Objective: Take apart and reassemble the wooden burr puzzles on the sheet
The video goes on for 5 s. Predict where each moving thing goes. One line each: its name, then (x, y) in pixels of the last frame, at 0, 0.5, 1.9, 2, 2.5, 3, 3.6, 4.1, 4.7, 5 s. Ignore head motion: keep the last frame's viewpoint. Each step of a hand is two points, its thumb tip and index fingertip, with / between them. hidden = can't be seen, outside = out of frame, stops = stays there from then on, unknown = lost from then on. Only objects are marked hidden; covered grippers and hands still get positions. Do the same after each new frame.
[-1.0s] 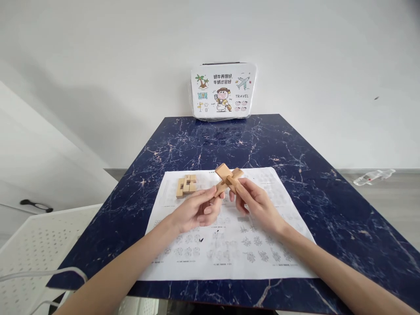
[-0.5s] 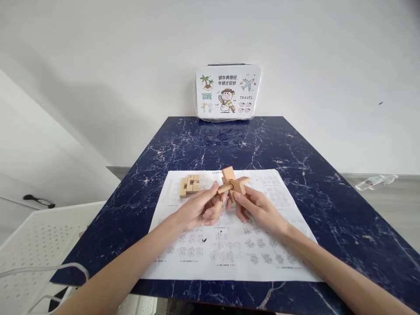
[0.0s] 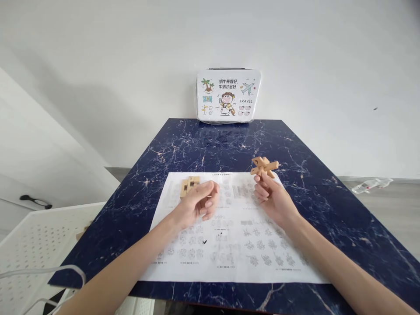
darker wooden cross puzzle: (264, 168) (273, 171) stops
pale notched wooden piece: (184, 187) (184, 187) (206, 192) (206, 192) (210, 195) (209, 197) (214, 185) (224, 188) (216, 198) (216, 186)
pale notched wooden piece: (197, 181) (197, 181) (219, 189) (219, 189) (224, 195) (226, 199) (234, 195) (229, 214) (233, 194) (232, 196)
pale notched wooden piece: (191, 183) (191, 183) (215, 193) (215, 193) (219, 194) (243, 182) stops
left hand: (214, 183)/(217, 195) (180, 164)/(188, 171) (217, 211)/(216, 176) (219, 210)/(217, 176) (226, 211)/(223, 180) (215, 215)/(217, 190) (221, 200)/(221, 174) (229, 208)/(232, 183) (225, 214)/(222, 191) (223, 201)/(221, 174)
right hand: (262, 172)/(262, 175) (258, 172)/(259, 179) (232, 202)/(231, 202) (232, 201)/(231, 202) (232, 201)/(230, 202) (225, 210)/(224, 191) (232, 211)/(227, 184) (232, 238)/(219, 199) (229, 203)/(232, 184) (229, 206)/(231, 186)

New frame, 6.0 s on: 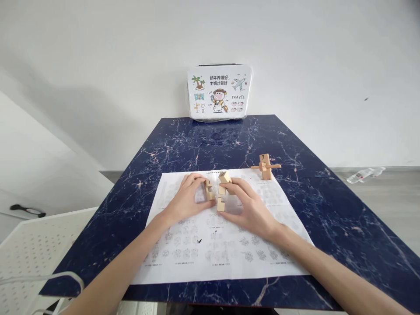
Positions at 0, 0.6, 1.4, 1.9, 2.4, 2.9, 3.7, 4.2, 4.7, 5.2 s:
pale notched wooden piece: (209, 190) (209, 190) (211, 186) (226, 183) (235, 180) (227, 182) (221, 186) (222, 184) (222, 183) (234, 188)
pale notched wooden piece: (221, 199) (221, 201) (221, 200) (220, 204) (219, 188) (210, 183) (218, 196) (217, 192) (215, 191) (220, 186)
left hand: (216, 202)/(212, 186) (216, 201)/(212, 184) (218, 200)/(216, 173) (223, 204)/(213, 167) (224, 198)/(225, 190) (212, 184)/(220, 189) (227, 204)/(231, 186) (225, 199)/(225, 186) (223, 199)/(223, 184) (217, 187)/(215, 178)
right hand: (221, 210)/(219, 187) (220, 213)/(218, 188) (218, 217)/(217, 185) (218, 222)/(217, 191) (221, 207)/(225, 183) (237, 185)/(231, 179) (227, 195)/(227, 197) (228, 189)/(229, 197) (226, 194)/(229, 198) (221, 198)/(226, 203)

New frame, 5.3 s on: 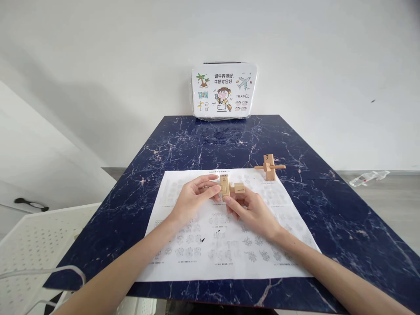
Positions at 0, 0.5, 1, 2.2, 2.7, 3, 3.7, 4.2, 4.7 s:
pale notched wooden piece: (238, 189) (223, 179) (210, 182) (221, 189) (222, 190) (226, 196) (221, 191) (223, 194) (222, 202)
pale notched wooden piece: (224, 186) (213, 180) (207, 178) (212, 184) (214, 184) (218, 187) (213, 183) (215, 186) (216, 193)
left hand: (221, 187)/(219, 178) (214, 178)/(213, 176) (206, 173)/(211, 176) (220, 184)/(220, 176) (220, 184)/(221, 177) (224, 190)/(224, 181) (219, 183)/(219, 178) (221, 186)/(221, 181) (225, 196)/(226, 187)
right hand: (224, 198)/(229, 203) (231, 192)/(235, 201) (233, 193)/(235, 193) (232, 195)/(229, 189) (238, 182)/(233, 183) (234, 189)/(228, 183) (234, 187)/(219, 186) (230, 193)/(224, 189) (226, 204)/(231, 200)

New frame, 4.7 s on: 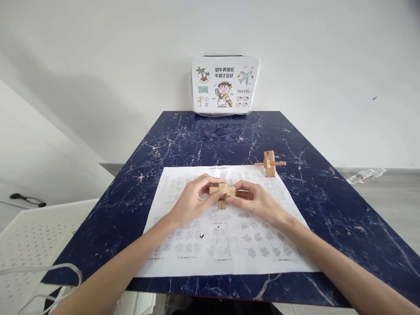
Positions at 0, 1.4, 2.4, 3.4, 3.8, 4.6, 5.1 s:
pale notched wooden piece: (222, 198) (226, 197) (253, 165) stops
left hand: (225, 192)/(226, 183) (234, 215)/(230, 182) (222, 197)/(228, 199) (223, 203)/(227, 208) stops
right hand: (226, 200)/(231, 196) (232, 191)/(242, 207) (236, 180)/(243, 195) (231, 186)/(238, 197) (232, 184)/(238, 197) (263, 157)/(270, 183) (286, 152)/(285, 175)

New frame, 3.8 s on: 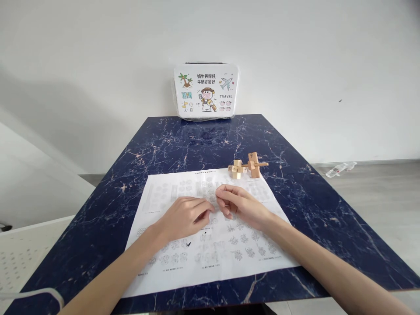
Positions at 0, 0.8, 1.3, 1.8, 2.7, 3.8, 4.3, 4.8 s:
darker wooden cross puzzle: (253, 164) (253, 164) (254, 160) (253, 161) (245, 158) (207, 200) (203, 194) (203, 193)
left hand: (208, 210)/(213, 214) (207, 210)/(212, 215) (207, 209)/(211, 214) (206, 208)/(211, 212) (206, 199)/(208, 194) (213, 227)/(214, 185) (214, 215)/(208, 178) (213, 214)/(206, 180)
right hand: (215, 190)/(222, 203) (243, 162)/(252, 187) (265, 156)/(266, 177) (263, 156)/(267, 172) (243, 169)/(249, 185) (217, 196)/(239, 214) (215, 188)/(220, 198) (214, 189)/(216, 192)

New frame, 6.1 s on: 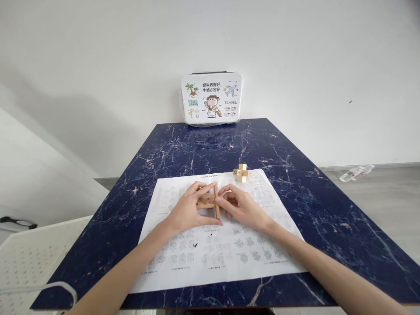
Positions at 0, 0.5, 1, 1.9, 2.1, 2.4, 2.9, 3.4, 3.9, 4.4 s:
darker wooden cross puzzle: (213, 201) (215, 202) (210, 189) (211, 193) (216, 197) (215, 195) (215, 195) (214, 195) (213, 194) (211, 193)
left hand: (223, 226)/(219, 184) (220, 208)/(217, 186) (208, 191)/(199, 207) (212, 189)/(223, 201) (222, 195)/(232, 204) (218, 192)/(229, 201) (215, 191)/(228, 198) (212, 189)/(224, 193) (210, 187)/(223, 192) (203, 183)/(218, 187)
right hand: (216, 199)/(219, 198) (218, 204)/(219, 196) (224, 193)/(225, 192) (206, 222)/(215, 176) (213, 213)/(215, 179) (213, 211)/(216, 182) (213, 213)/(215, 182) (212, 214)/(215, 180) (210, 214)/(215, 178) (213, 219)/(214, 181)

